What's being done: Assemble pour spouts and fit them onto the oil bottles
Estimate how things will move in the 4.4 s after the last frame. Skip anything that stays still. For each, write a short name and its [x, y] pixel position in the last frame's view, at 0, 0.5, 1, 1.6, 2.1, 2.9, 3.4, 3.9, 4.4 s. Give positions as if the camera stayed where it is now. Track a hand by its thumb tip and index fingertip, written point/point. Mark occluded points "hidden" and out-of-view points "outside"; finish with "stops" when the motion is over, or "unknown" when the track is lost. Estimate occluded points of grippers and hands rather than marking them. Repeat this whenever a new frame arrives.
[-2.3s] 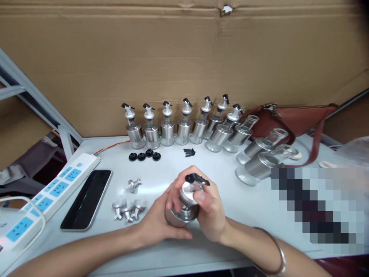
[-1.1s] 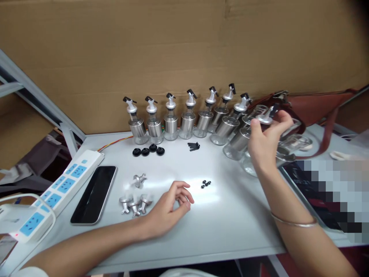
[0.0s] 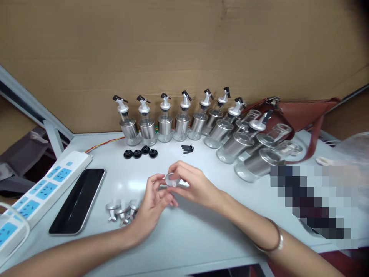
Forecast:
silver pour spout body: [171, 180] [178, 193] [176, 200] [176, 197] [176, 197] [174, 194] [165, 189] [168, 194] [171, 198]
tiny black spout cap: [197, 186] [197, 186] [197, 186] [197, 187] [196, 186] [188, 175] [184, 178] [178, 182] [180, 184]
left hand: [173, 191]/[167, 180] [177, 194]/[180, 192] [180, 209]/[184, 199] [177, 205]/[183, 197] [177, 207]/[183, 198] [178, 201]/[177, 194] [172, 195]/[170, 188] [175, 198]/[173, 197] [171, 204]/[177, 203]
right hand: [166, 188]/[170, 186] [181, 184]/[178, 185] [193, 180]/[191, 183] [201, 186]/[195, 187] [199, 190]/[192, 191] [188, 178]/[185, 178] [178, 190]/[174, 191] [183, 181]/[175, 185] [182, 183]/[178, 183]

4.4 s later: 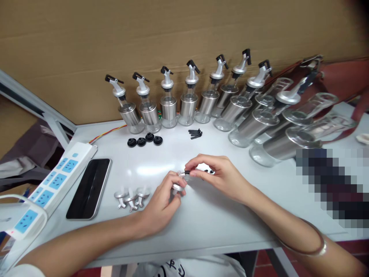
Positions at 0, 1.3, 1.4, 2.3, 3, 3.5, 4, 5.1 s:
silver pour spout body: [178, 185] [180, 188] [180, 186] [191, 161] [184, 170] [188, 176] [186, 179] [181, 183]
tiny black spout cap: [187, 172] [188, 173] [187, 173] [202, 152] [203, 167] [203, 179] [204, 179] hidden
black ribbed rubber stopper: [132, 142] [132, 142] [132, 142] [133, 143] [165, 164] [176, 174] [176, 179] [175, 182]
left hand: [178, 192]/[184, 191] [176, 200]/[181, 193] [175, 197]/[181, 186] [128, 139]/[128, 141] [167, 154]/[162, 162] [175, 179]/[174, 168] [175, 184]/[179, 179] [181, 185]/[174, 182]
right hand: [189, 171]/[185, 171] [189, 178]/[186, 177] [189, 177]/[186, 176] [200, 156]/[200, 153] [192, 177]/[194, 174] [194, 180]/[196, 178] [192, 182]/[190, 179] [186, 188]/[188, 194]

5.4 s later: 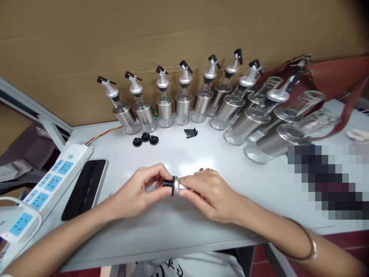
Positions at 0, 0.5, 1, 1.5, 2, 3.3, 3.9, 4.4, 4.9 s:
silver pour spout body: [176, 186] [175, 187] [176, 173] [178, 166] [179, 173] [177, 178] [171, 176] [177, 188] [180, 186]
tiny black spout cap: hidden hidden hidden hidden hidden hidden hidden [172, 174] [180, 172]
black ribbed rubber stopper: [170, 185] [166, 187] [168, 173] [175, 175] [175, 182] [173, 187] [165, 184] [174, 198] [173, 194]
black spout lever: hidden hidden hidden hidden hidden hidden [184, 137] [188, 138] [200, 147]
left hand: [173, 188]/[169, 188] [170, 191]/[167, 194] [166, 176]/[173, 169] [172, 178]/[170, 176] [172, 182]/[175, 179] [172, 192]/[171, 179] [175, 187]/[172, 175] [177, 202]/[174, 191] [176, 199]/[186, 195]
right hand: [180, 189]/[186, 198] [174, 189]/[185, 200] [177, 174]/[176, 167] [175, 182]/[174, 167] [175, 191]/[170, 174] [181, 194]/[176, 178] [174, 190]/[169, 179] [187, 155]/[186, 144] [207, 145]/[210, 148]

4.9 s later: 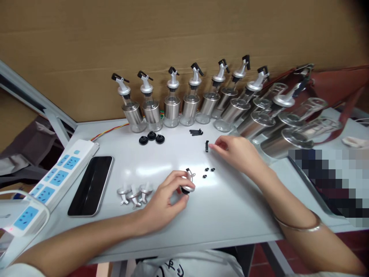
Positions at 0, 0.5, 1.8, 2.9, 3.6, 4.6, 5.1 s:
silver pour spout body: [189, 183] [190, 189] [189, 188] [187, 189] [185, 181] [218, 141] [347, 102]
black ribbed rubber stopper: [186, 190] [187, 196] [188, 195] [188, 196] [185, 189] [279, 142] [337, 112]
black spout lever: [207, 146] [205, 148] [195, 169] [189, 174] [191, 168] [214, 132] [361, 85]
left hand: [185, 196]/[195, 192] [188, 201]/[187, 176] [191, 198]/[186, 170] [191, 201]/[180, 176] [188, 193]/[183, 164] [181, 194]/[185, 165] [182, 199]/[191, 178]
right hand: [213, 145]/[216, 148] [216, 152]/[213, 155] [199, 181]/[201, 184] [191, 196]/[197, 189] [188, 192]/[190, 177] [230, 153]/[213, 150] [329, 113]/[330, 103]

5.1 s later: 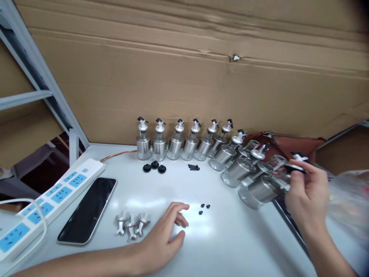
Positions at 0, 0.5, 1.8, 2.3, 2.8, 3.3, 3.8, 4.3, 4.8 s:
steel-sleeved glass oil bottle: [264, 189] [260, 212] [185, 224] [185, 226] [186, 230] [262, 193] [261, 186] stops
silver pour spout body: [296, 164] [321, 174] [193, 171] [192, 178] [192, 181] [300, 177] [286, 172] stops
black ribbed rubber stopper: [293, 170] [315, 184] [192, 178] [190, 184] [191, 190] [290, 180] [280, 176] stops
black spout lever: [299, 155] [320, 156] [197, 158] [196, 164] [196, 168] [316, 166] [297, 165] [287, 165] [287, 165]
silver pour spout body: [122, 221] [122, 221] [122, 221] [122, 221] [122, 221] [122, 221] [122, 221] [122, 221] [129, 209]
silver pour spout body: [131, 227] [131, 227] [131, 227] [131, 227] [131, 227] [131, 227] [131, 227] [131, 227] [134, 215]
left hand: [179, 234]/[189, 211] [194, 258]/[187, 206] [197, 251]/[193, 218] [197, 253]/[192, 226] [200, 263]/[195, 236] [194, 230]/[192, 219] [192, 231]/[193, 223] [192, 267]/outside [190, 269]/outside
right hand: [288, 170]/[288, 163] [309, 181]/[305, 172] [189, 189]/[192, 170] [190, 189]/[190, 178] [192, 197]/[191, 183] [265, 181]/[335, 169] [266, 174]/[297, 160] [171, 215]/[162, 205] [141, 218]/[126, 219]

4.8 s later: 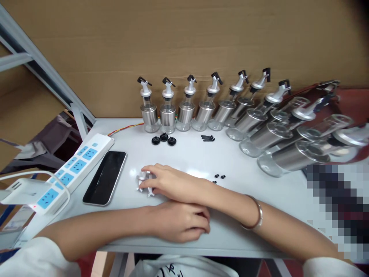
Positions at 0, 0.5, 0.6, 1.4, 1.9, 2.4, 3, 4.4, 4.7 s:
silver pour spout body: [151, 185] [171, 171] [178, 171] [203, 174] [196, 178] [199, 183] [199, 184] [197, 182] [199, 185]
silver pour spout body: [141, 179] [152, 166] stops
silver pour spout body: [146, 184] [160, 173] stops
tiny black spout cap: [217, 176] [217, 176] [217, 176] [217, 176] [217, 176] [217, 176] [217, 169] [206, 172] [209, 175]
left hand: [202, 230]/[209, 240] [204, 227]/[209, 234] [204, 224]/[210, 229] [201, 184]/[196, 175] [199, 187]/[190, 181] [201, 198]/[205, 188] [200, 197]/[205, 188] [198, 193]/[201, 189] [199, 196]/[203, 191]
right hand: [152, 187]/[139, 188] [171, 176]/[152, 156] [177, 176]/[160, 153] [205, 172]/[197, 153] [204, 175]/[197, 174] [219, 168]/[215, 170] [221, 171]/[218, 172] [208, 171]/[200, 166] [208, 175]/[196, 175]

